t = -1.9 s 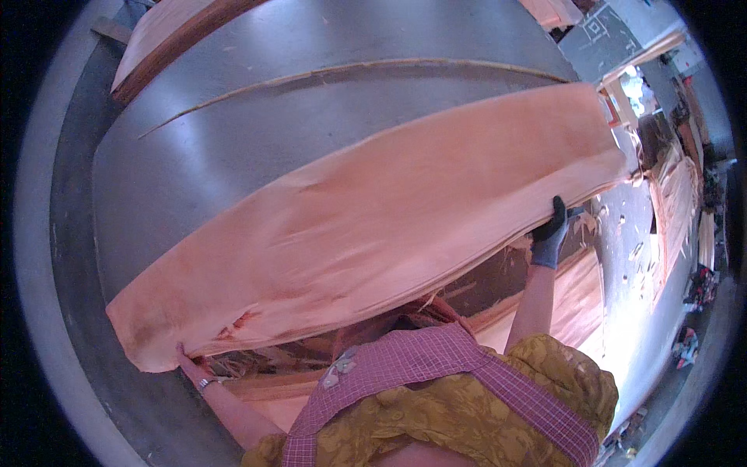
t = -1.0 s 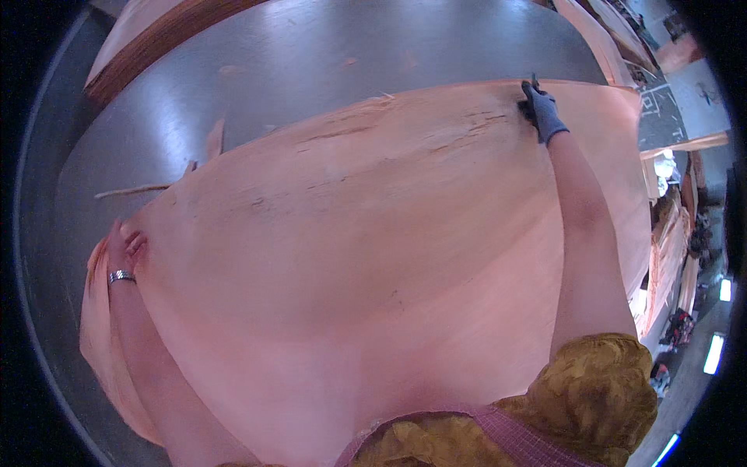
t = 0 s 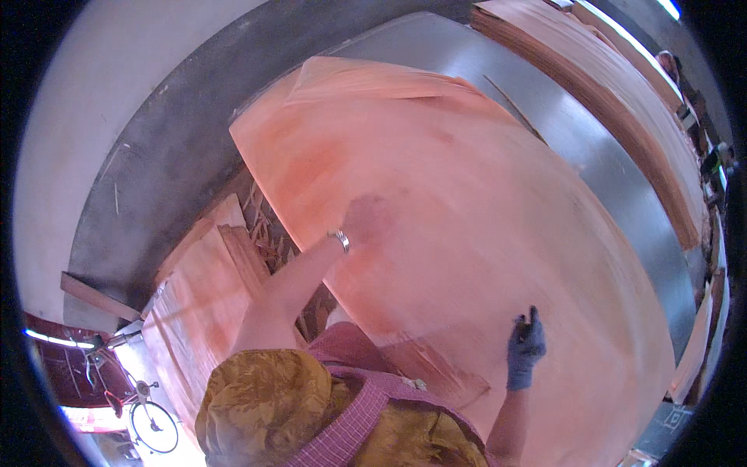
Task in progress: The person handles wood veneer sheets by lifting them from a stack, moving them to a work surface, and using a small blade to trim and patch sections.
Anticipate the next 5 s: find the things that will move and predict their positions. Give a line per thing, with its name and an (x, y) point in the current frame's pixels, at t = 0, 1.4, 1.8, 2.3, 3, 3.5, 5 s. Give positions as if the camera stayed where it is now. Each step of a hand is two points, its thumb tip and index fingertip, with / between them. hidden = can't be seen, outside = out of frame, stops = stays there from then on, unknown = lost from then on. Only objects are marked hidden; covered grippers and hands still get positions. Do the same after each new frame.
large wood veneer sheets: (455, 233) (438, 195) (489, 280) (489, 280) (489, 280) (596, 393) (593, 391)
long bamboo stick: (511, 103) (511, 103) (511, 103) (511, 103) (511, 103) (511, 103) (623, 436)
small blade: (522, 327) (445, 243) (437, 238) (435, 454) outside outside (624, 447)
left hand: (389, 221)/(384, 201) (384, 119)/(388, 99) (425, 192)/(435, 169) (451, 258)/(465, 235) (571, 453)/(589, 445) outside/(592, 459) outside
right hand: (523, 322)/(535, 310) (438, 249)/(454, 239) (433, 245)/(455, 236) (435, 451)/(446, 449) outside outside (623, 449)/(628, 443)

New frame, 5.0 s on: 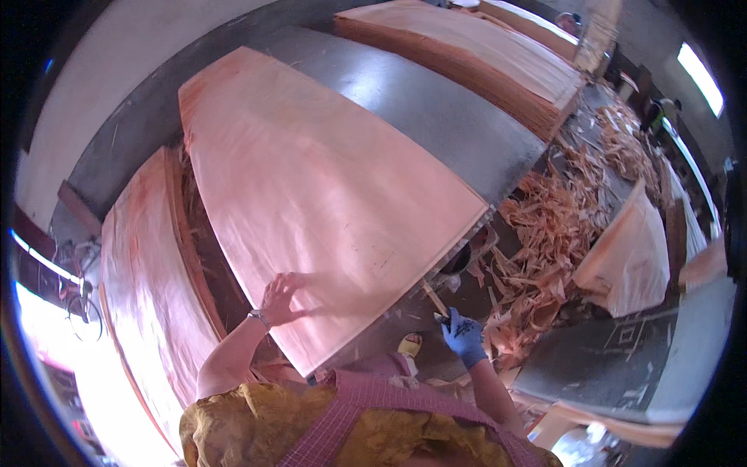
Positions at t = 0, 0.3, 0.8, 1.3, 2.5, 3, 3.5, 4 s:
large wood veneer sheets: (309, 187) (309, 187) (309, 187) (309, 187) (292, 195) (292, 200) (284, 214) (284, 196)
long bamboo stick: (434, 298) (480, 260) (464, 99) (360, 145) (290, 195) (290, 195) (290, 195) (261, 209)
small blade: (441, 319) (496, 283) (540, 201) (465, 213) (471, 206) hidden hidden hidden
left hand: (308, 315)/(301, 279) (339, 288)/(330, 268) (425, 249)/(415, 236) (455, 221)/(463, 227) (299, 379)/(325, 363) (303, 367)/(307, 357) (280, 379)/(287, 368) (310, 361)/(334, 371)
right hand: (442, 325)/(450, 314) (495, 283)/(501, 276) (539, 200)/(542, 199) (465, 212)/(460, 207) (471, 200)/(474, 191) (483, 193)/(481, 181) (480, 226)/(482, 212) (440, 243)/(447, 224)

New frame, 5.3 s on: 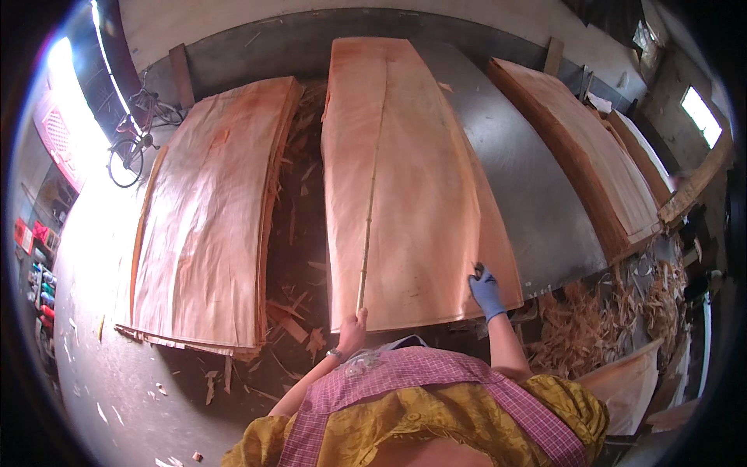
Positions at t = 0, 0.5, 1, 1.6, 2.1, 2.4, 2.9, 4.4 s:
large wood veneer sheets: (403, 175) (393, 175) (389, 184) (408, 185) (457, 205) (452, 193) (447, 175) (445, 178)
long bamboo stick: (375, 175) (381, 325) (406, 323) (523, 223) (584, 329) (569, 312) hidden hidden
small blade: (477, 270) (327, 253) (398, 282) (539, 213) (597, 295) (582, 281) (573, 263) (572, 262)
left hand: (364, 309)/(362, 326) (401, 336)/(387, 348) (408, 332)/(410, 343) (359, 341)/(403, 334) (358, 393)/(367, 380) (384, 347)/(391, 344) (427, 285)/(433, 291) (404, 299)/(412, 305)
right hand: (471, 276)/(476, 266) (322, 262)/(322, 246) (384, 293)/(397, 284) (524, 236)/(517, 234) (590, 301)/(584, 296) (577, 287)/(576, 278) (580, 260)/(585, 257) (570, 258)/(572, 260)

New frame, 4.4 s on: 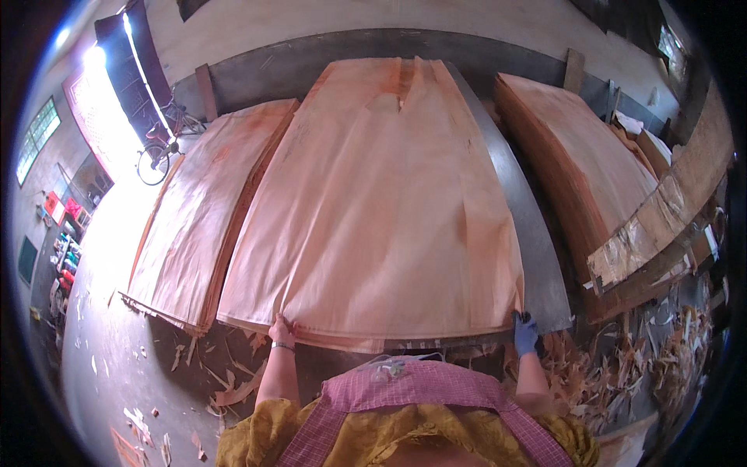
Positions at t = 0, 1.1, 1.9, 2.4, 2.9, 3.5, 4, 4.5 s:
large wood veneer sheets: (379, 198) (411, 198) (410, 204) (335, 170) stops
long bamboo stick: hidden (539, 325) (458, 279) (444, 233) stops
small blade: (523, 316) (544, 343) (466, 320) (457, 382) (505, 439) outside outside outside
left hand: (278, 306)/(285, 314) (289, 296)/(292, 301) (252, 280)/(256, 286) (252, 295)/(258, 298) (441, 289)/(440, 284) (604, 333)/(606, 332) (612, 377)/(612, 376) (623, 398)/(623, 396)
right hand: (517, 311)/(527, 313) (539, 345)/(541, 350) (459, 320)/(474, 316) (453, 388)/(462, 382) (503, 440)/(502, 441) outside outside outside

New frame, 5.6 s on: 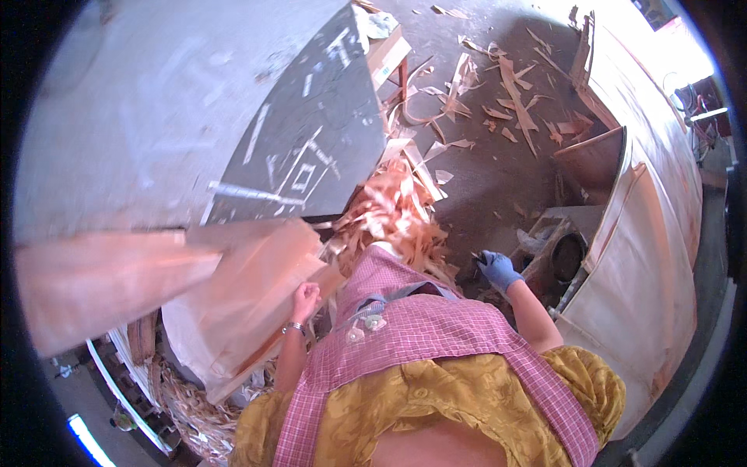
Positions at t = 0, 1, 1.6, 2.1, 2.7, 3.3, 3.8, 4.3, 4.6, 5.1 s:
small blade: (477, 257) (578, 129) (590, 120) (574, 96) (433, 83) (270, 243) (236, 287) outside outside outside
narrow wood veneer piece: (245, 309) (245, 309) (245, 309) (245, 309) (245, 309) (224, 279) (212, 296) (336, 458) outside outside
left hand: (318, 288)/(318, 285) (442, 64)/(437, 66) (477, 39)/(472, 41) (486, 85)/(479, 87) (525, 226)/(528, 225) (460, 316)/(459, 314) (424, 338)/(425, 335) (363, 444)/(371, 446) outside outside
right hand: (479, 260)/(483, 258) (577, 128)/(577, 133) (589, 118)/(588, 124) (574, 96)/(576, 102) (440, 92)/(441, 88) (276, 247)/(262, 237) (243, 292)/(241, 285) outside outside unknown

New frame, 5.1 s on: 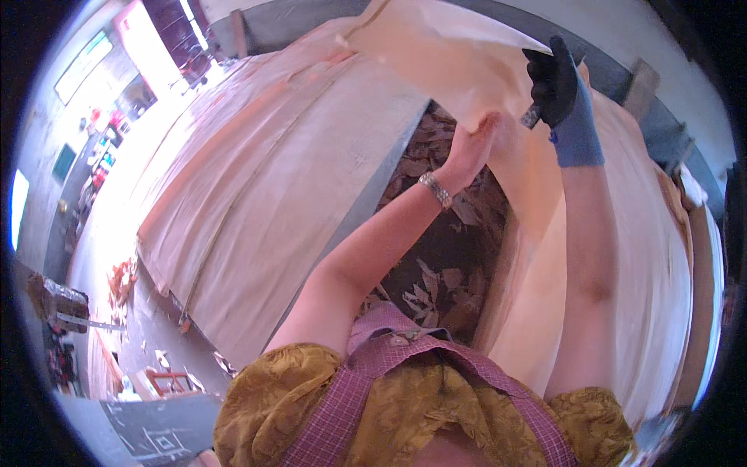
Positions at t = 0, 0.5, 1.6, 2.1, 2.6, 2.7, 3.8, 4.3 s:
small blade: (539, 107) (475, 115) (330, 31) (364, 143) (323, 250) (311, 269) hidden hidden
narrow wood veneer piece: (508, 134) (428, 34) (312, 52) (246, 140) (246, 140) (246, 140) hidden hidden
left hand: (499, 118)/(504, 116) (405, 22)/(411, 25) (269, 102)/(268, 108) (340, 197)/(340, 201) (365, 398)/(364, 397) (344, 419)/(342, 417) unknown
right hand: (559, 43)/(544, 50) (459, 120)/(467, 94) (328, 35)/(323, 30) (366, 147)/(356, 146) (326, 254)/(318, 254) (314, 275)/(306, 275) unknown

